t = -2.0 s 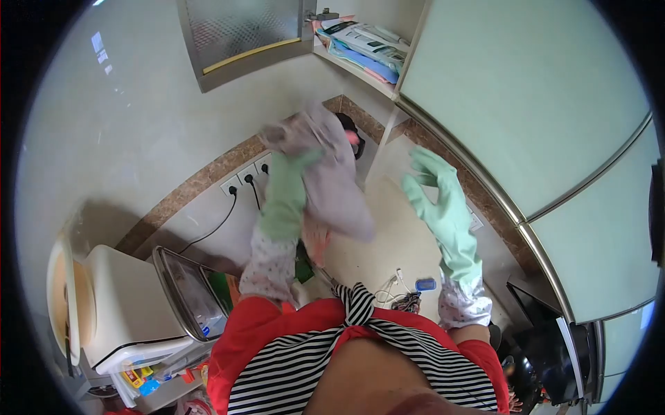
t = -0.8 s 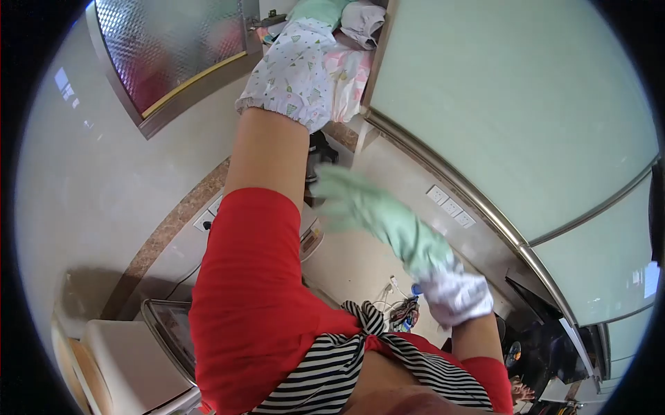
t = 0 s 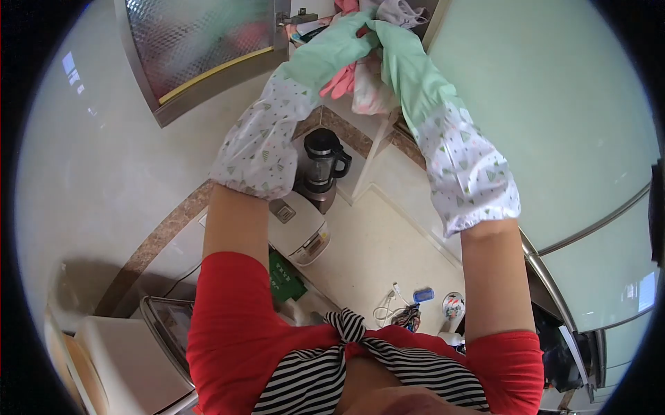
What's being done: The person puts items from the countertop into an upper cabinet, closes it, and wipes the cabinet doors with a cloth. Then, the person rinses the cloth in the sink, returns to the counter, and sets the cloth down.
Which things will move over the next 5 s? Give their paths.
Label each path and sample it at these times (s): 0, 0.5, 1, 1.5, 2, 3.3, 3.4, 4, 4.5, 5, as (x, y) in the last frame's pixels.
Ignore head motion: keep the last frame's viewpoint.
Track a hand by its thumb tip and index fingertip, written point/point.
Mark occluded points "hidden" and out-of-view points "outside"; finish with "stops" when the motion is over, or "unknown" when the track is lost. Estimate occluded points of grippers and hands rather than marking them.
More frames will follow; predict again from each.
bundle of gray cloth, pink gloves and sleeve covers: (374, 36) (395, 33) (372, 27) (396, 25) (393, 25) (372, 16) (375, 16) (372, 26) stops
metal-framed glass cabinet door: (199, 44) (199, 44) (199, 44) (199, 44) (199, 44) (199, 44) (199, 44) (199, 44) (199, 44) (202, 25)
left hand: (382, 34)/(383, 17) (410, 31)/(389, 21) (364, 17)/(361, 14) (395, 23)/(366, 9) (402, 23)/(371, 18) (390, 43)/(387, 21) (394, 47)/(389, 25) (388, 36)/(371, 43) (135, 72)/(132, 76) (148, 57)/(147, 72)
right hand: (363, 35)/(366, 28) (368, 134)/(356, 134) (393, 19)/(378, 22) (399, 58)/(385, 45) (398, 157)/(399, 122) (361, 37)/(379, 38) (355, 62)/(374, 55) (376, 115)/(378, 113) (448, 245)/(446, 239) (439, 278)/(438, 272)

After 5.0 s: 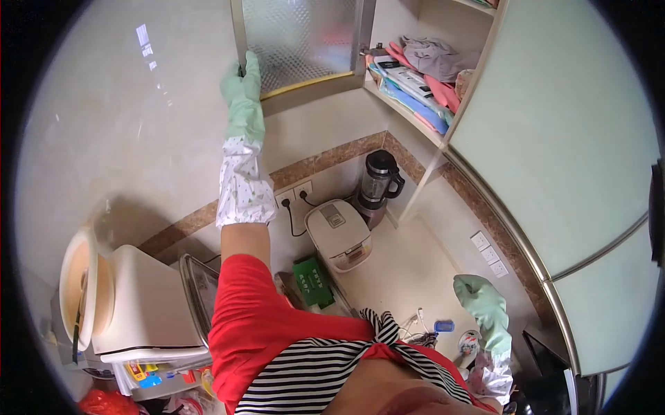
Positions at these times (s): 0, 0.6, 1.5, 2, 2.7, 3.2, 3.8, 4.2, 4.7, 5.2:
metal-framed glass cabinet door: (299, 41) (389, 31) (416, 69) stops
multicolored patterned cleaning cloth: (424, 340) (424, 340) (432, 346) (436, 349) (423, 349) (448, 346) (443, 327) (472, 315) (643, 260) hidden
left hand: (252, 55)/(248, 66) (428, 101)/(396, 110) (421, 128)/(425, 136) (384, 300)/(377, 311) (361, 324)/(353, 333) (424, 323)/(418, 324) (451, 328)/(450, 327) (469, 315)/(482, 311) (460, 256)/(481, 262) (461, 253)/(476, 255)
right hand: (459, 286)/(459, 284) (452, 300)/(450, 296) (442, 336)/(441, 332) (413, 366)/(420, 364) (422, 353)/(427, 358) (445, 361)/(447, 355) (449, 349)/(469, 343) (463, 330)/(484, 308) unknown

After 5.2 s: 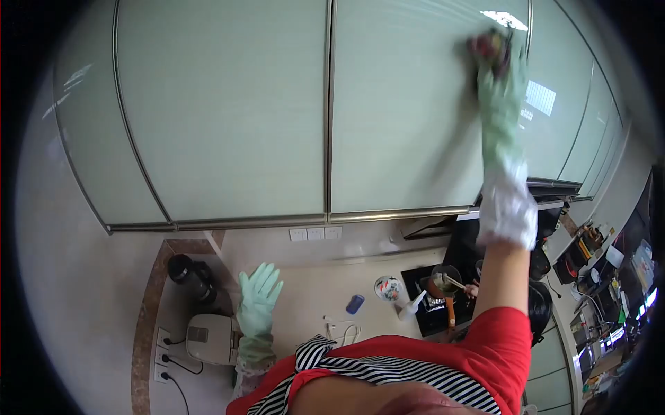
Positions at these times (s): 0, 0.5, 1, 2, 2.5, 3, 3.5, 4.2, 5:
multicolored patterned cleaning cloth: (490, 50) (421, 164) (344, 145) (156, 128) (233, 245) (167, 275) (124, 216) (128, 239) (150, 231)
left hand: (241, 281)/(261, 266) (270, 268)/(296, 257) (236, 289)/(256, 274) (208, 311)/(226, 297) (216, 295)/(235, 275) (140, 278)/(150, 248) (128, 207)/(113, 211) (111, 227)/(112, 226) (154, 230)/(144, 232)
right hand: (476, 57)/(491, 36) (424, 160)/(407, 147) (407, 45)/(403, 10) (156, 168)/(139, 154) (226, 239)/(208, 231) (212, 221)/(197, 188) (251, 162)/(237, 135) (255, 162)/(242, 138) (256, 163)/(244, 142)

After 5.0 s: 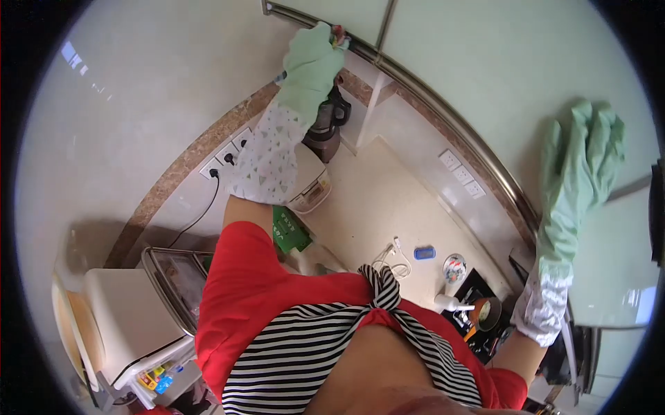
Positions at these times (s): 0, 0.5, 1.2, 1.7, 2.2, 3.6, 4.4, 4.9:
multicolored patterned cleaning cloth: (337, 39) (411, 85) (475, 226) (421, 262) (414, 296) (539, 310) (545, 319) (543, 312)
left hand: (343, 42)/(327, 35) (420, 92)/(399, 72) (489, 213)/(492, 199) (422, 231)/(422, 236) (422, 282)/(423, 282) (550, 297)/(552, 301) (556, 305)/(557, 304) (549, 303)/(551, 303)
right hand: (562, 127)/(580, 105) (586, 261)/(599, 241) (517, 269)/(524, 251) (422, 260)/(426, 251) (433, 288)/(422, 289) (566, 307)/(567, 311) (570, 317)/(567, 316) (568, 312)/(564, 311)

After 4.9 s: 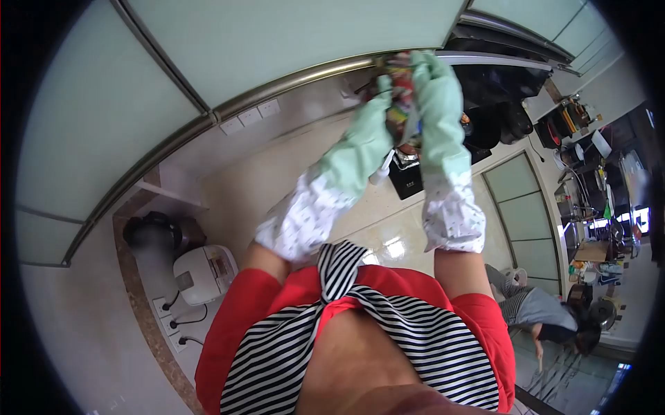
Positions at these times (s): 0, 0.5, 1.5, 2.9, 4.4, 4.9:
multicolored patterned cleaning cloth: (398, 93) (253, 140) (207, 181) (33, 234) hidden hidden
left hand: (384, 82)/(391, 76) (249, 142)/(268, 126) (176, 174)/(191, 155) unknown
right hand: (418, 55)/(419, 58) (265, 98)/(274, 98) (194, 147)/(208, 135) unknown

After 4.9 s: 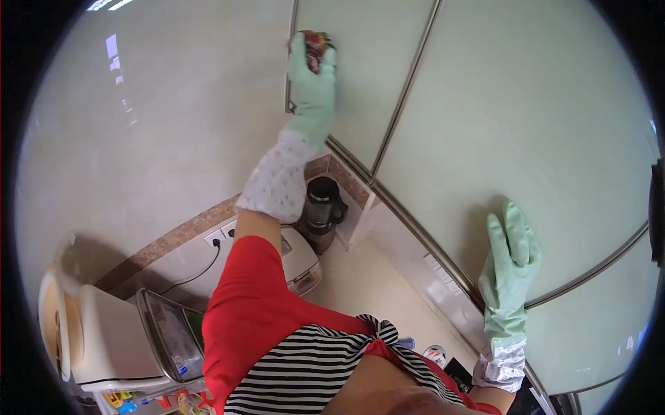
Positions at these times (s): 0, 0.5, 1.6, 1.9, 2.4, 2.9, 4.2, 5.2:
multicolored patterned cleaning cloth: (315, 50) hidden (373, 206) (447, 290) (479, 346) (396, 372) (326, 365) (329, 362)

